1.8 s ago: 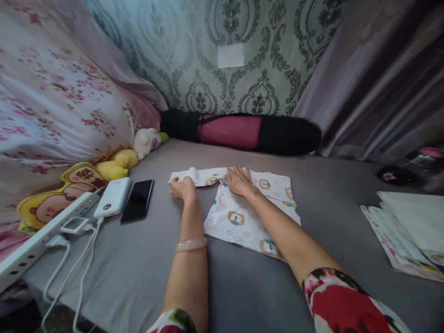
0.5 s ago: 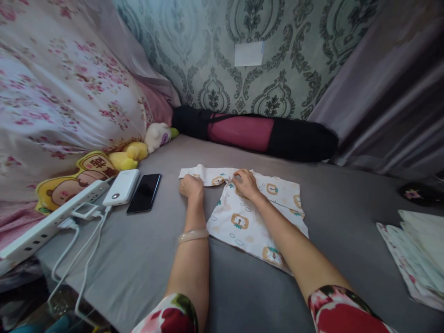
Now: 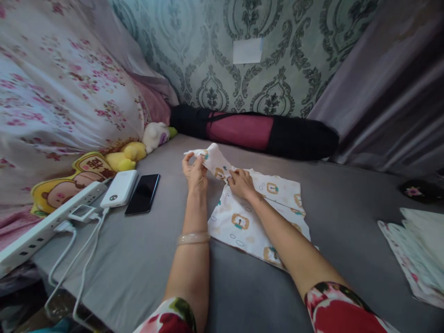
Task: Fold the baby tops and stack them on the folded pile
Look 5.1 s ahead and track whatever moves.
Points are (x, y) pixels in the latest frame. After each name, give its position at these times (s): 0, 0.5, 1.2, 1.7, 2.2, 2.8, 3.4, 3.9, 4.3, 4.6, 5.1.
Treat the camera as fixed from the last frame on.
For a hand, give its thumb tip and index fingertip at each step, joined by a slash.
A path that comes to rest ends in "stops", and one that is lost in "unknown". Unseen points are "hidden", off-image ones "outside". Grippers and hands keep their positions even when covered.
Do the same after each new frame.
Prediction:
left hand: (202, 154)/(192, 151) (234, 157)/(240, 150) (233, 185)/(235, 173) (227, 182)/(227, 181) (225, 187)/(224, 186) (235, 169)/(232, 172) (239, 169)/(233, 175) (255, 184)/(256, 175) (255, 186)/(254, 178) (249, 184)/(243, 174) (235, 180)/(236, 175)
right hand: (229, 178)/(229, 172) (241, 169)/(237, 166) (297, 174)/(277, 172) (281, 190)/(283, 186) unknown

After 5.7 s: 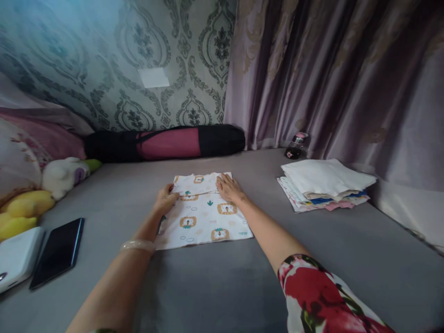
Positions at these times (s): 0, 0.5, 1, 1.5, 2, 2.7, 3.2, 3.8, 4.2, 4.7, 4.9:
left hand: (176, 193)/(175, 185) (171, 196)/(176, 184) (171, 195)/(177, 187) (175, 190)/(178, 183) (192, 187)/(190, 180) (203, 186)/(203, 179) (193, 188)/(191, 181) (184, 195)/(180, 186) (170, 199)/(168, 201) (169, 199)/(169, 203) (173, 201)/(168, 203)

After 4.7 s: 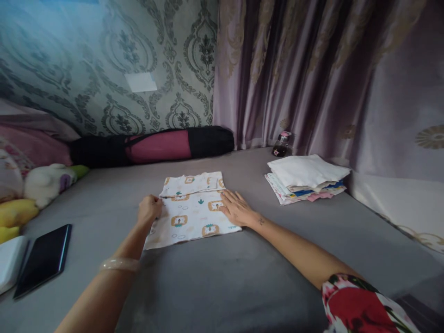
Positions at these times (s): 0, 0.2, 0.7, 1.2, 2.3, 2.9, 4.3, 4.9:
white lion-print baby top: (194, 206) (194, 205) (195, 206) (195, 206) (193, 209) (195, 202) (198, 193) (197, 193)
left hand: (160, 199)/(160, 204) (164, 202)/(159, 204) (168, 233)/(169, 224) (161, 233)/(163, 220) (152, 240)/(161, 237) (157, 216)/(155, 220) (164, 188)/(163, 188) (195, 188)/(194, 181)
right hand: (221, 207)/(220, 195) (221, 209)/(220, 197) (229, 227)/(221, 215) (227, 236)/(223, 220) (243, 219)/(226, 220) (234, 202)/(227, 199) (225, 178)/(227, 178) (199, 188)/(196, 180)

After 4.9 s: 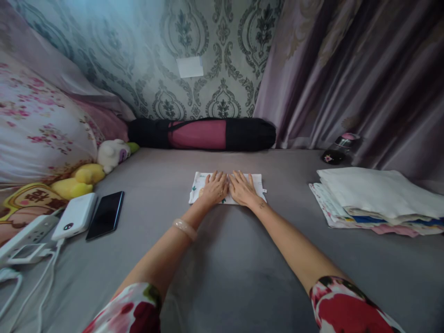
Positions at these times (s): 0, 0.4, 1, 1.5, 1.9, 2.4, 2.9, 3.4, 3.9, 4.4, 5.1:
left hand: (227, 184)/(226, 175) (227, 187)/(226, 178) (222, 184)/(222, 175) (220, 187)/(223, 178) (221, 188)/(221, 178) (223, 188)/(218, 176) (218, 189)/(216, 177) (215, 186)/(209, 176) (214, 185)/(207, 174) (213, 184)/(204, 178) (212, 186)/(207, 178)
right hand: (231, 185)/(229, 175) (230, 187)/(228, 177) (227, 188)/(224, 177) (226, 190)/(224, 179) (224, 190)/(224, 177) (226, 188)/(232, 177) (233, 189)/(233, 179) (237, 186)/(242, 175) (238, 185)/(244, 174) (242, 183)/(253, 177) (241, 185)/(246, 176)

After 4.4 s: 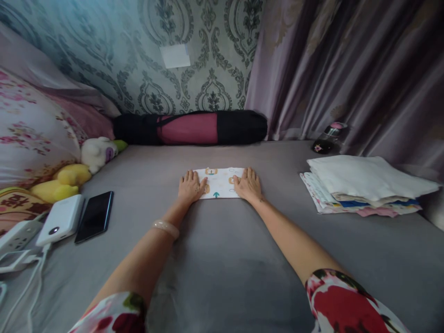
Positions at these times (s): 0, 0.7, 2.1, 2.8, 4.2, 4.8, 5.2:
left hand: (206, 179)/(197, 173) (205, 181)/(200, 173) (176, 182)/(178, 180) (177, 183)/(178, 179) (176, 183)/(177, 179) (177, 180)/(179, 180) (180, 180)/(180, 177)
right hand: (235, 176)/(246, 169) (234, 178)/(239, 169) (214, 180)/(218, 170) (204, 179)/(208, 170) (187, 181)/(189, 171) (190, 179)/(191, 171) (210, 178)/(212, 170)

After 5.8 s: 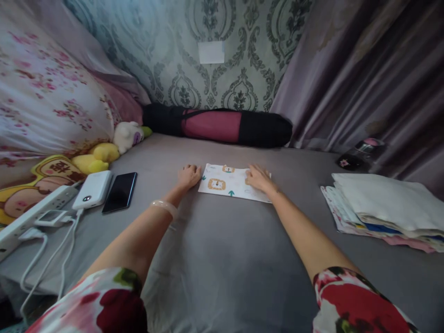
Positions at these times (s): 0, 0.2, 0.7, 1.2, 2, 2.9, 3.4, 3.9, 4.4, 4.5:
white lion-print baby top: (235, 182) (237, 183) (236, 183) (242, 169) (241, 190) stops
left hand: (200, 168)/(198, 169) (210, 167)/(209, 165) (213, 169)/(215, 167) (212, 152)/(214, 150) (202, 196)/(216, 191) (238, 196)/(237, 184) (240, 195)/(237, 185) (233, 186)/(233, 177) (225, 184)/(225, 178) (221, 184)/(221, 178)
right hand: (247, 172)/(246, 169) (259, 173)/(258, 174) (262, 176)/(257, 172) (274, 163)/(270, 160) (278, 207)/(268, 202) (245, 193)/(244, 182) (244, 189)/(242, 182) (236, 188)/(235, 178) (245, 187)/(245, 177) (247, 188)/(247, 179)

